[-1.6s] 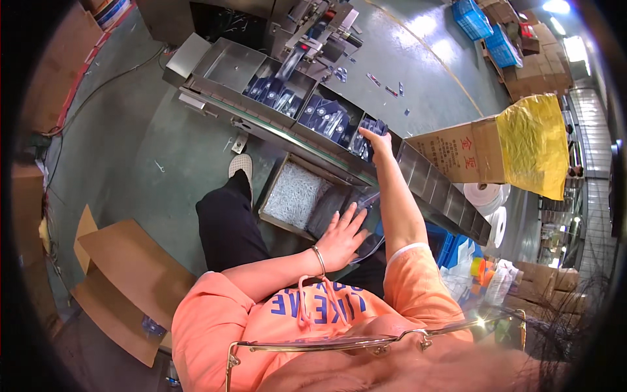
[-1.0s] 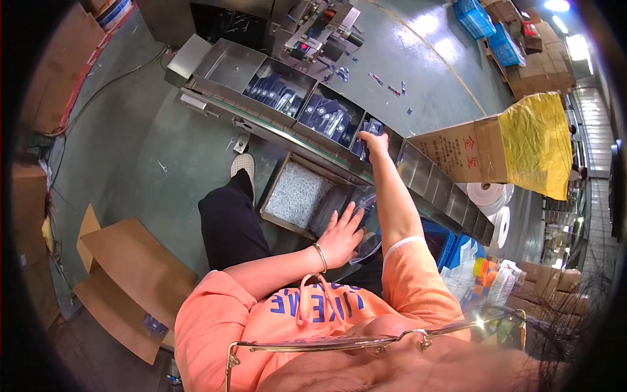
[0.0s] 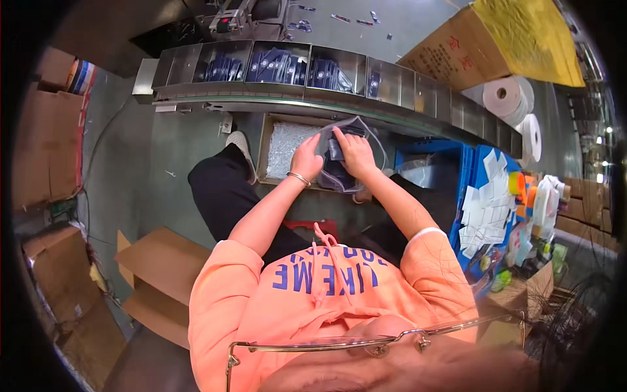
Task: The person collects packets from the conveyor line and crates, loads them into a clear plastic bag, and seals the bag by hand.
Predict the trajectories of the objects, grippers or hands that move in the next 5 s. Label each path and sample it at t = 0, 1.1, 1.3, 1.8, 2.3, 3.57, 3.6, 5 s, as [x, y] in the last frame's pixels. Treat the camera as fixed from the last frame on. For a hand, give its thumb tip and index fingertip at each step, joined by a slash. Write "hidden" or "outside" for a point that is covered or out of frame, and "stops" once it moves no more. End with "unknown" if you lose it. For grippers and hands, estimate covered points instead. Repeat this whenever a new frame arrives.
left hand: [314, 155]/[318, 134] [350, 162]/[351, 156] [349, 170]/[349, 166] [347, 146]/[346, 143] [342, 173]/[354, 163] [336, 174]/[339, 154] [335, 172]/[337, 153] [318, 139]/[332, 149]
right hand: [342, 161]/[336, 129] [375, 152]/[379, 145] [365, 165]/[375, 155] [369, 168]/[376, 157] [367, 163]/[369, 153] [316, 66]/[331, 63] [317, 66]/[331, 62] [368, 146]/[345, 144]

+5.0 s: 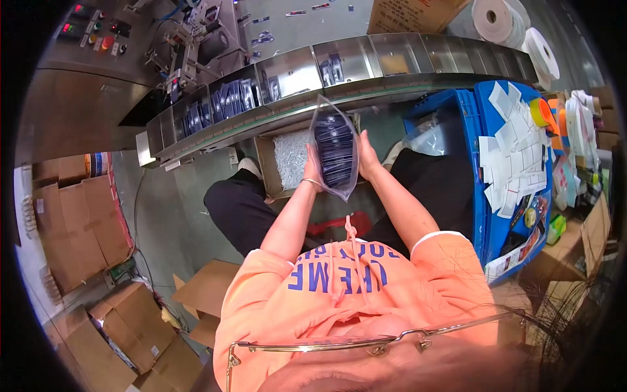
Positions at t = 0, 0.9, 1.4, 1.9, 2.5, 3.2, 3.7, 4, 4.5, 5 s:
clear plastic bag: [334, 149] [324, 153] [296, 164] [298, 164] [337, 163] [338, 151] [343, 148] stops
stack of dark blue packets: [235, 98] [235, 98] [255, 88] [247, 91] [259, 80] [332, 137] hidden hidden hidden hidden
left hand: [309, 142]/[331, 146] [352, 187]/[355, 158] [340, 178]/[337, 145] [318, 156]/[336, 138] [338, 167]/[333, 141] [308, 159]/[306, 132] [311, 136]/[331, 138] [347, 155]/[351, 144] [345, 183]/[350, 178] [336, 183]/[338, 179]
right hand: [364, 130]/[343, 136] [237, 100]/[256, 86] [248, 83]/[277, 68] [234, 95]/[259, 74] [257, 71]/[267, 58] [342, 164]/[320, 132] [369, 132]/[349, 136] [375, 108]/[365, 107] [333, 53]/[339, 67] [312, 63]/[322, 66]

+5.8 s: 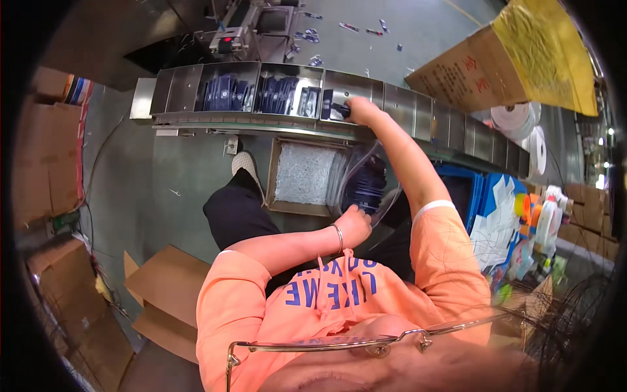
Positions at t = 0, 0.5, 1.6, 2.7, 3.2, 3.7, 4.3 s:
clear plastic bag: [362, 186] [365, 188] [342, 189] [309, 195] [363, 196] [356, 187] [362, 186]
small bunch of dark blue packets: [337, 109] [350, 84] hidden hidden hidden hidden hidden
stack of dark blue packets: [279, 96] [279, 96] [284, 93] [279, 82] [378, 153] [354, 174] hidden
left hand: [363, 232]/[360, 231] [371, 236]/[367, 234] [370, 239]/[367, 237] [375, 221]/[386, 205] [352, 196]/[350, 180] [325, 185]/[331, 160] [361, 189]/[360, 157]
right hand: [346, 122]/[347, 110] [338, 84]/[342, 90] [290, 98]/[307, 95] [268, 81]/[278, 76] [370, 160]/[373, 139] [355, 190]/[354, 155] [394, 178]/[384, 168]

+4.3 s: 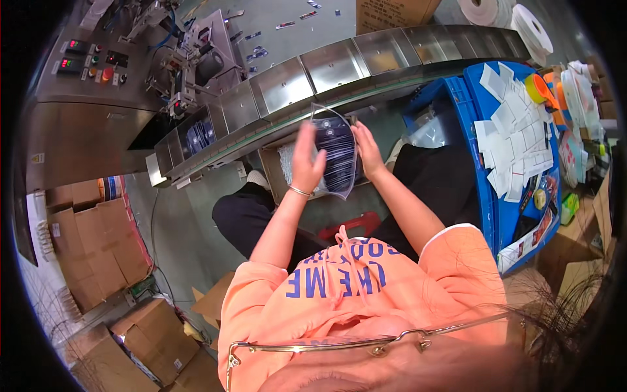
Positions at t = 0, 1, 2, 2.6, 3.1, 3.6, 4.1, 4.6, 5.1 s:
clear plastic bag: [333, 152] [334, 151] [330, 156] [392, 185] [400, 194] [399, 192] [397, 202] [386, 208] [378, 212]
left hand: [329, 154]/[312, 128] [329, 176]/[316, 136] [324, 179]/[323, 177] [316, 161]/[347, 152] [326, 167]/[345, 158] [327, 165]/[348, 161] [336, 167]/[356, 167] [337, 169]/[357, 170] [340, 171]/[361, 173]
right hand: [359, 129]/[355, 124] [350, 155]/[358, 139] [335, 156]/[337, 138] [455, 186]/[455, 140] [480, 201]/[484, 159] [474, 206]/[486, 164] [454, 210]/[462, 192] [438, 230]/[423, 223] [380, 237]/[364, 212]

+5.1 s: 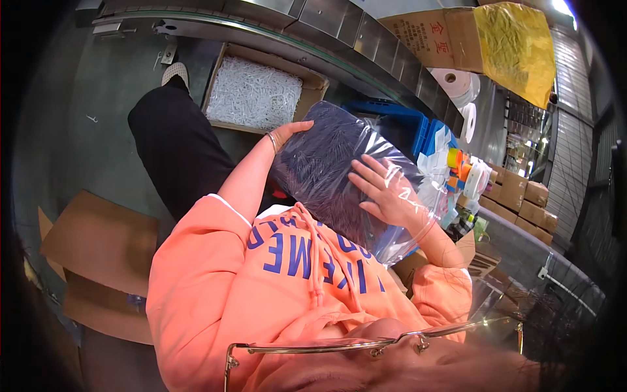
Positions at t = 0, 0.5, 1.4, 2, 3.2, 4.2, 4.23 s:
right hand: [363, 203]/[354, 175] [357, 202]/[354, 181] [356, 203]/[354, 173] [393, 213]/[386, 195] [396, 216]/[401, 215] [420, 216]/[396, 217] [412, 214]/[397, 217]

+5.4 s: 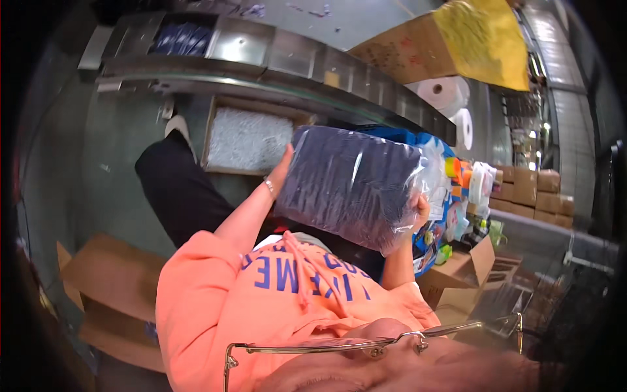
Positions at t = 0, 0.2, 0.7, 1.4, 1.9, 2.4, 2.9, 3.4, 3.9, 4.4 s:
clear plastic bag: [355, 186] [366, 188] [317, 143] [289, 136] [279, 145] [272, 139] [267, 140] [277, 143] [286, 142] [293, 142]
left hand: [289, 143]/[317, 155] [287, 147]/[312, 156] [266, 150]/[265, 150] [294, 148]/[300, 127] [262, 176]/[279, 132] [260, 154]/[278, 131] [271, 158]/[275, 108] [277, 166]/[282, 121] [271, 170]/[296, 133] [275, 158]/[273, 132]
right hand: [418, 201]/[411, 201] [441, 202]/[432, 208] [343, 135]/[339, 139] [301, 146]/[302, 140] [294, 170]/[300, 152] [295, 168]/[300, 149] [297, 169]/[302, 148] [298, 169]/[304, 148] [302, 165]/[306, 146] [310, 155]/[314, 137]

